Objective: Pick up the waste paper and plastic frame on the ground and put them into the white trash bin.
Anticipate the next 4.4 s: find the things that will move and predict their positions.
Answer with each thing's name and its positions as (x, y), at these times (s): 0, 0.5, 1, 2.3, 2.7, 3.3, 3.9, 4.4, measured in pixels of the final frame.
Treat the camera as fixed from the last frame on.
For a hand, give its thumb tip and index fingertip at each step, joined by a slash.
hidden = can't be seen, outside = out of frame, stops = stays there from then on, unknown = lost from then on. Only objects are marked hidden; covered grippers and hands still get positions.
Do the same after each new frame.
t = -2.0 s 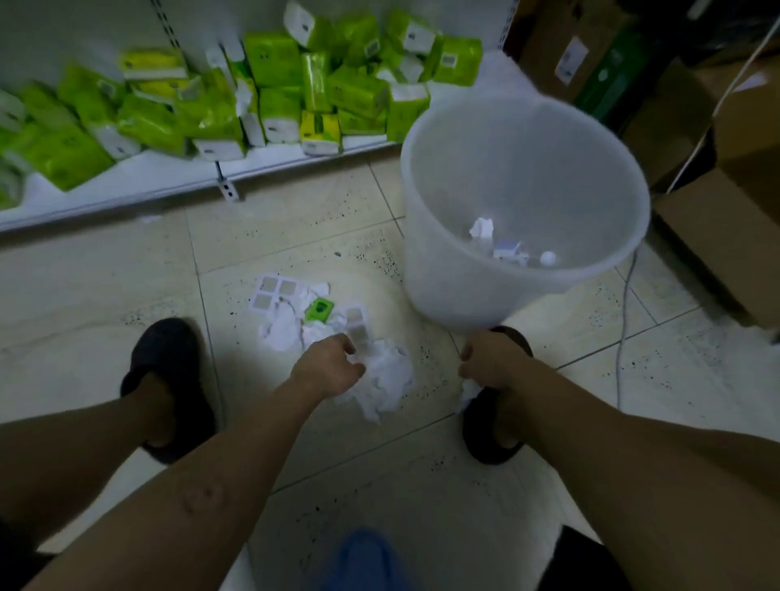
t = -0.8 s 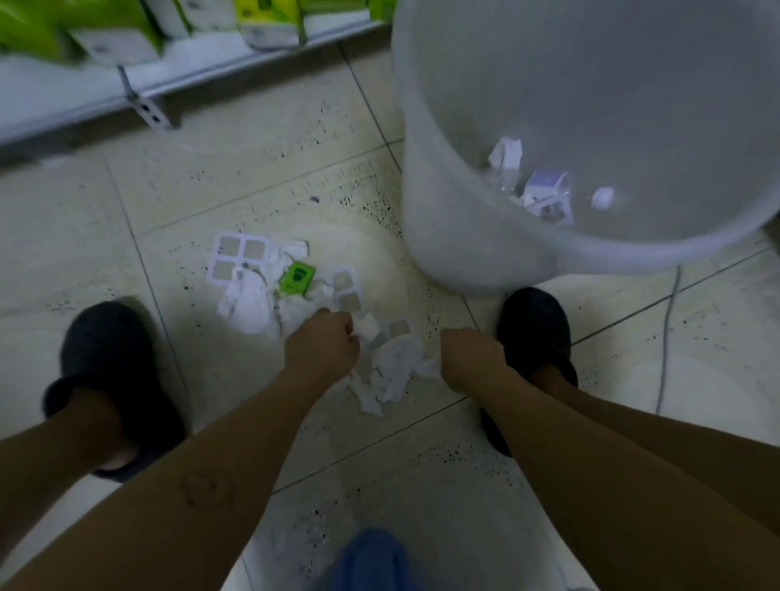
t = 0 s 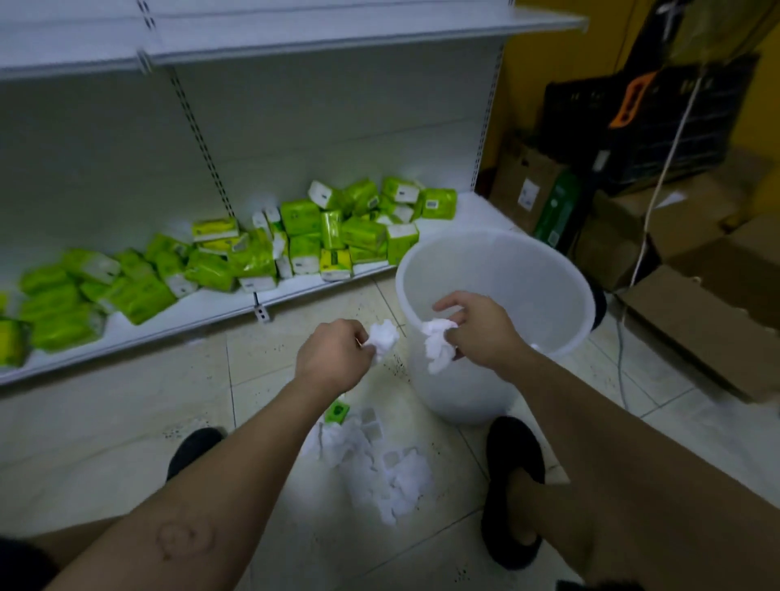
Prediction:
crumpled white tissue: (381, 338) (451, 301) hidden hidden hidden hidden hidden hidden
crumpled white tissue: (438, 344) (495, 302) hidden hidden hidden hidden hidden hidden
crumpled white tissue: hidden hidden hidden (306, 421) (303, 460) (298, 411) (387, 330) hidden
crumpled white tissue: (337, 434) (337, 434) (337, 434) (337, 434) (332, 433) (358, 374) (468, 315) (509, 330)
left hand: (369, 343)/(367, 344) (437, 305)/(441, 299) (414, 333)/(406, 313) (316, 447)/(319, 438) (304, 465)/(299, 460) (311, 384)/(296, 391) (379, 315)/(382, 310) (485, 308)/(464, 282)
right hand: (456, 333)/(434, 315) (513, 301)/(492, 293) (467, 340)/(467, 308) (335, 461)/(333, 443) (339, 435)/(343, 432) (356, 369)/(363, 369) (485, 306)/(478, 307) (514, 325)/(513, 291)

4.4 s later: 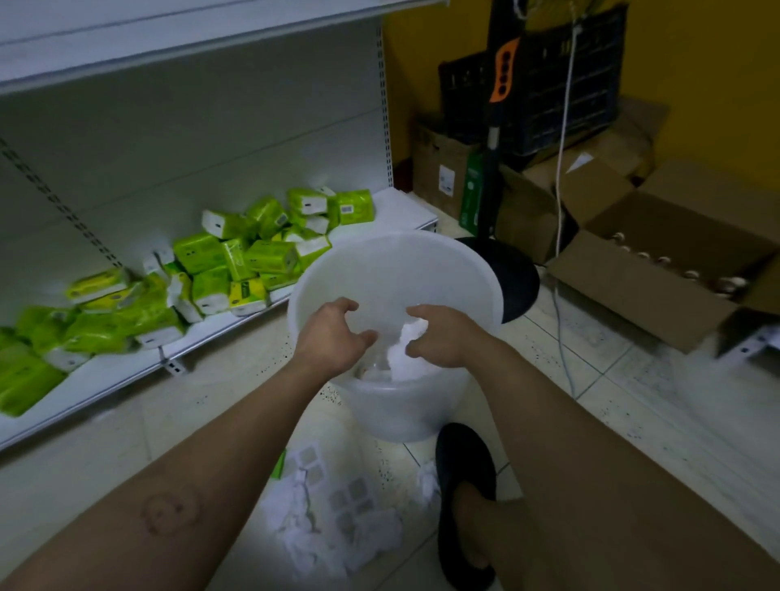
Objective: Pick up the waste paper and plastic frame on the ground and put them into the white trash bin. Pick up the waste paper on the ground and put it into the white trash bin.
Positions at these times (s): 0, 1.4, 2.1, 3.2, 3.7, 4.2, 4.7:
crumpled white tissue: hidden (350, 533) (371, 520) (268, 415) (332, 320) hidden hidden
crumpled white tissue: (375, 534) outside outside (328, 402) (397, 322) hidden hidden
left hand: (376, 332)/(353, 305) (342, 553)/(338, 511) (359, 539)/(355, 540) (221, 415)/(255, 415) (338, 347)/(331, 319) (326, 399)/(320, 370) (305, 521)/(298, 490)
right hand: (407, 347)/(406, 305) outside outside (344, 401)/(319, 407) (403, 340)/(400, 297) (375, 383)/(381, 341) (381, 483)/(396, 468)

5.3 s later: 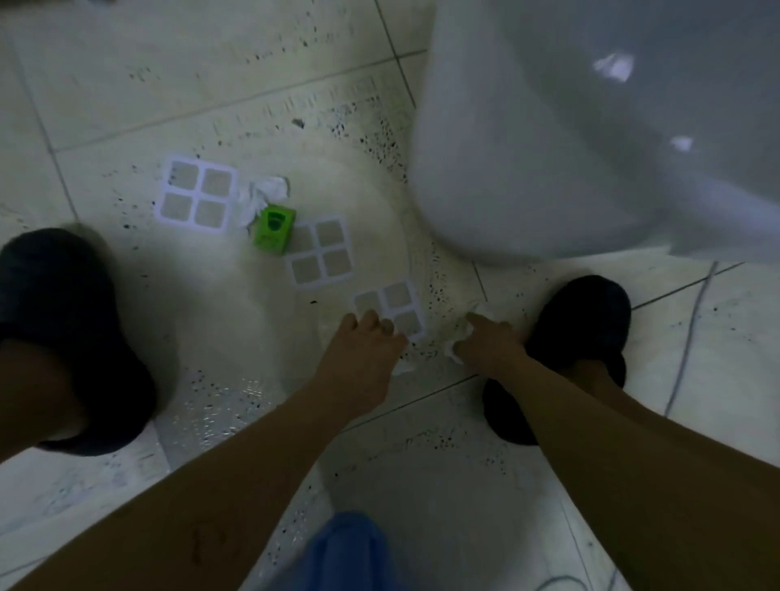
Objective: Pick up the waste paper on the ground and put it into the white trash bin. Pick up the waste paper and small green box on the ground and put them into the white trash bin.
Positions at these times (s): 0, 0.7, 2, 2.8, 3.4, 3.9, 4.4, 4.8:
crumpled white tissue: (469, 331) (469, 327) outside hidden hidden hidden hidden hidden
crumpled white tissue: (400, 363) (433, 339) outside hidden hidden hidden hidden hidden
white paper scrap: hidden (342, 356) (342, 356) (342, 356) (356, 371) (327, 355) (329, 246) outside
white paper scrap: hidden hidden (389, 369) (389, 369) (376, 362) (385, 361) (508, 327) outside
left hand: (387, 367)/(399, 336) (422, 356)/(430, 321) (774, 15)/outside (319, 416)/(307, 357) (345, 386)/(352, 328) (313, 350)/(309, 358) (288, 177)/(337, 251) unknown
right hand: (448, 350)/(463, 338) (466, 341)/(469, 324) outside (404, 415)/(425, 381) (373, 373)/(392, 356) (400, 365)/(384, 358) (544, 273)/(484, 288) unknown

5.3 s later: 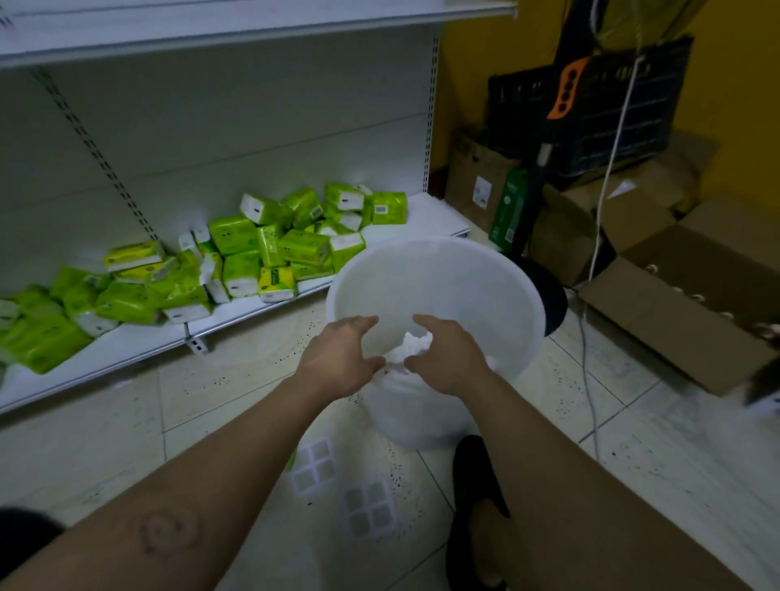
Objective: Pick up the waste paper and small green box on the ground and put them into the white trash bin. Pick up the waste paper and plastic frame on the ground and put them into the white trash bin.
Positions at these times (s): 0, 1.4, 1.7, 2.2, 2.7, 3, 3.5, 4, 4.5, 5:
small green box: (290, 462) (291, 451) (296, 466) (267, 416) (298, 325) (381, 323) (406, 373) stops
white four-pane plastic frame: (236, 437) (236, 437) (236, 437) (236, 437) (236, 437) (236, 437) (236, 437) (236, 436) (236, 436) (259, 446)
white four-pane plastic frame: (313, 468) (311, 467) (317, 479) (299, 420) (357, 346) (431, 335) hidden hidden hidden hidden
small white tissue wad: (284, 435) (284, 435) (284, 435) (284, 435) (284, 435) (284, 435) (284, 435) (284, 435) (284, 435) (326, 455)
left hand: (384, 358)/(373, 312) (288, 464)/(287, 446) (285, 470)/(282, 461) (255, 428)/(248, 407) (290, 346)/(275, 317) (386, 335)/(372, 312) (371, 370)/(360, 337) (245, 449)/(233, 418) (249, 466)/(242, 438) (254, 456)/(248, 440)
right hand: (404, 360)/(414, 315) (306, 471)/(314, 443) (320, 468)/(320, 459) (289, 414)/(305, 417) (370, 323)/(374, 334) (455, 317)/(466, 334) (396, 359)/(413, 321) (294, 450)/(303, 411) (313, 477)/(323, 444) (321, 449)/(318, 449)

